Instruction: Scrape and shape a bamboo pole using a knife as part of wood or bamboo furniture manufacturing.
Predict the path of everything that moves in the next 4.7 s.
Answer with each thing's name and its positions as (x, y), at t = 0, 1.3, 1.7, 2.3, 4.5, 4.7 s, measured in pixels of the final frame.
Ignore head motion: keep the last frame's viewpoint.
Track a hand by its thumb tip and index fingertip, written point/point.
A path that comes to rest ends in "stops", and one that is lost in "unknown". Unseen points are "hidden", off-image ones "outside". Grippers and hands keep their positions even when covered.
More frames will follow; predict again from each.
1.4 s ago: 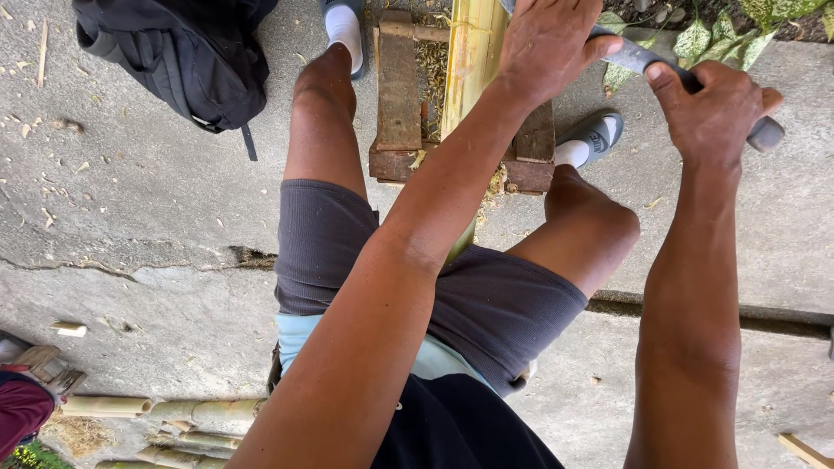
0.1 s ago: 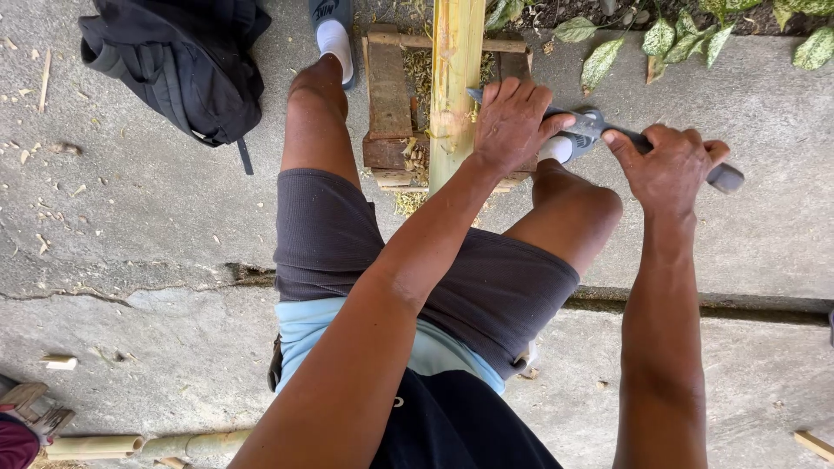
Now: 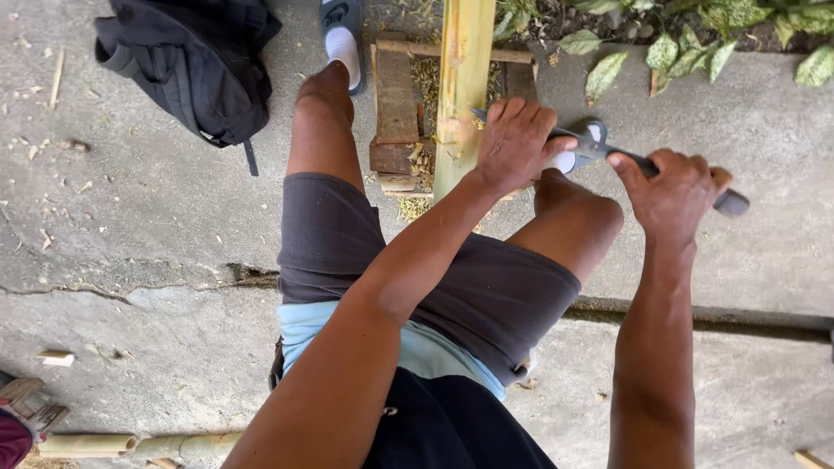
long knife with dark handle: (609, 154) outside (491, 18) (485, 98) outside outside
right hand: (617, 164)/(651, 189) outside (537, 15)/(539, 32) (532, 108)/(528, 101) outside outside

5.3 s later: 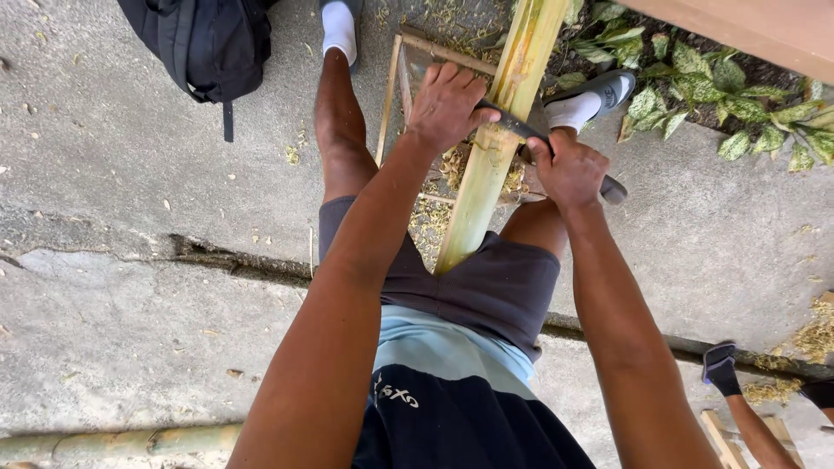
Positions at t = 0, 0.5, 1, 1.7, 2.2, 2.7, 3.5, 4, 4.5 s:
long knife with dark handle: (524, 130) (511, 143) (507, 182) (499, 177) (498, 171) (497, 163) (491, 183) (490, 190) (488, 191)
left hand: (501, 118)/(476, 96) (495, 129)/(471, 105) (486, 170)/(472, 137) (461, 123)/(441, 146) (463, 125)/(439, 144) (461, 119)/(434, 137) (462, 128)/(436, 150) (466, 135)/(437, 151) (462, 136)/(440, 153)
right hand: (531, 138)/(554, 154) (521, 150)/(538, 160) (516, 192)/(534, 188) (498, 192)/(529, 202) (492, 193)/(522, 200) (493, 181)/(529, 200) (492, 196)/(522, 207) (495, 199)/(521, 212) (491, 203)/(520, 213)

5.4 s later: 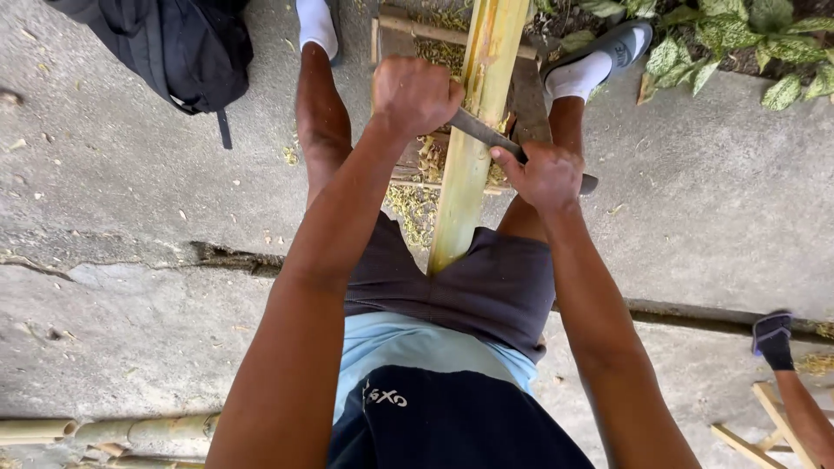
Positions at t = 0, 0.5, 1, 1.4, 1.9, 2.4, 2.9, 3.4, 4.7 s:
long knife with dark handle: (490, 137) (496, 127) (483, 172) (493, 111) (494, 122) (486, 163) (499, 104) (495, 131) outside
left hand: (452, 78)/(428, 105) (456, 69)/(430, 90) (456, 118)/(430, 141) (453, 56)/(429, 78) (461, 73)/(431, 96) (457, 114)/(426, 136) (458, 47)/(433, 70) (456, 75)/(436, 99) outside/(449, 4)
right hand: (492, 157)/(528, 171) (500, 142)/(539, 159) (491, 187)/(527, 200) (495, 134)/(532, 149) (500, 143)/(534, 159) (495, 180)/(528, 193) (504, 124)/(547, 143) (499, 155)/(539, 174) (539, 3)/(582, 13)

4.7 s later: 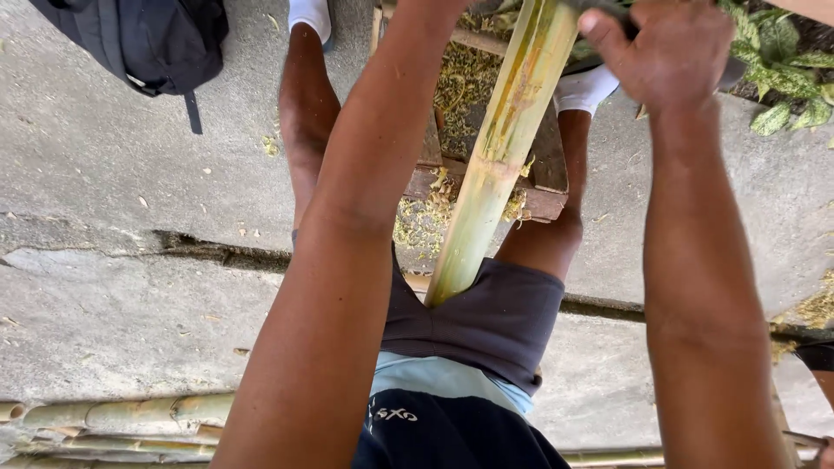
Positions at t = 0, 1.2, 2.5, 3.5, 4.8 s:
long knife with dark handle: (586, 5) (575, 50) (551, 109) (543, 152) (532, 155)
left hand: (517, 3)/(485, 23) (530, 40)/(503, 3) (518, 101)/(489, 66) (502, 147)/(479, 124) (499, 140)/(467, 115)
right hand: (588, 31)/(630, 43) (584, 75)/(626, 103) (564, 119)/(601, 140) (547, 160)/(577, 171) (539, 160)/(566, 178)

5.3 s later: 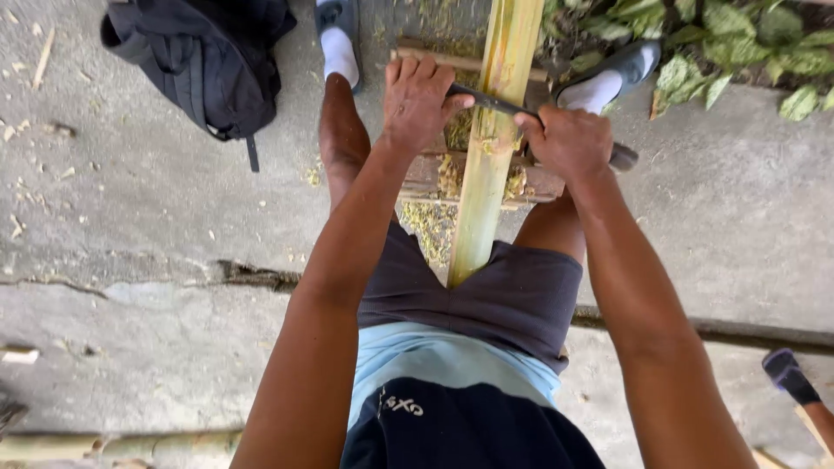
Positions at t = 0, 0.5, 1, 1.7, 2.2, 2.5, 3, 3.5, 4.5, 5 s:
long knife with dark handle: (512, 111) (513, 126) (512, 100) (504, 117) (510, 96) (507, 77) (503, 128) (514, 133) (503, 154) (510, 128)
left hand: (472, 102)/(444, 82) (473, 114)/(444, 103) (486, 97)/(457, 79) (481, 112)/(455, 87) (474, 93)/(452, 64) (469, 81)/(453, 65) (474, 116)/(443, 101) (481, 118)/(455, 99) (488, 151)/(453, 93) (491, 120)/(448, 56)
right hand: (514, 119)/(545, 134) (516, 132)/(548, 149) (521, 119)/(553, 138) (517, 132)/(544, 148) (513, 107)/(544, 127) (511, 103)/(543, 119) (514, 132)/(543, 153) (520, 139)/(548, 154) (500, 170)/(531, 179) (502, 142)/(534, 156)

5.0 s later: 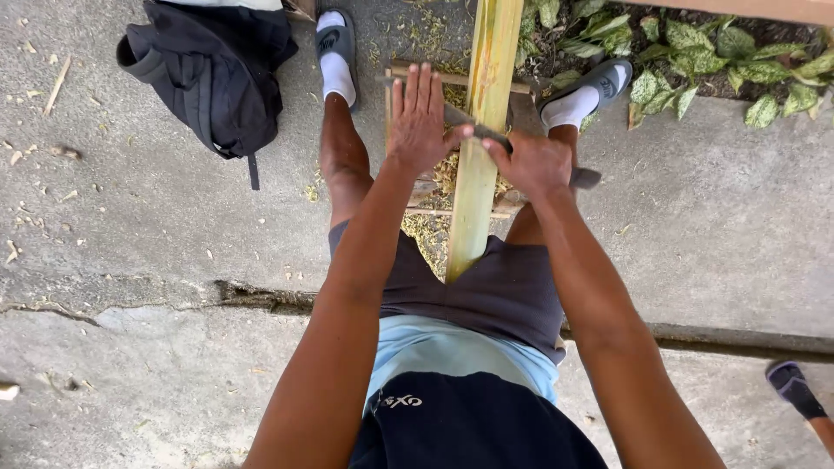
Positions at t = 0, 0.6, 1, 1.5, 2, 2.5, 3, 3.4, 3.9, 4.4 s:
long knife with dark handle: (490, 134) (515, 203) (519, 191) (530, 148) (578, 175) (573, 169) (573, 172) (584, 179) (582, 184) (584, 174)
left hand: (472, 126)/(431, 72) (509, 201)/(475, 141) (497, 204)/(476, 152) (504, 160)/(485, 102) (538, 172)/(522, 109) (528, 159)/(528, 97) (525, 158)/(532, 94) (531, 170)/(532, 103) (533, 176)/(532, 109) (526, 156)/(540, 94)
right hand: (483, 147)/(513, 160) (516, 217)/(539, 220) (523, 205)/(547, 212) (534, 164)/(562, 169) (578, 189)/(609, 200) (576, 191)/(599, 202) (573, 191)/(596, 204) (581, 195)/(604, 209) (581, 203)/(606, 212) (581, 194)/(603, 208)

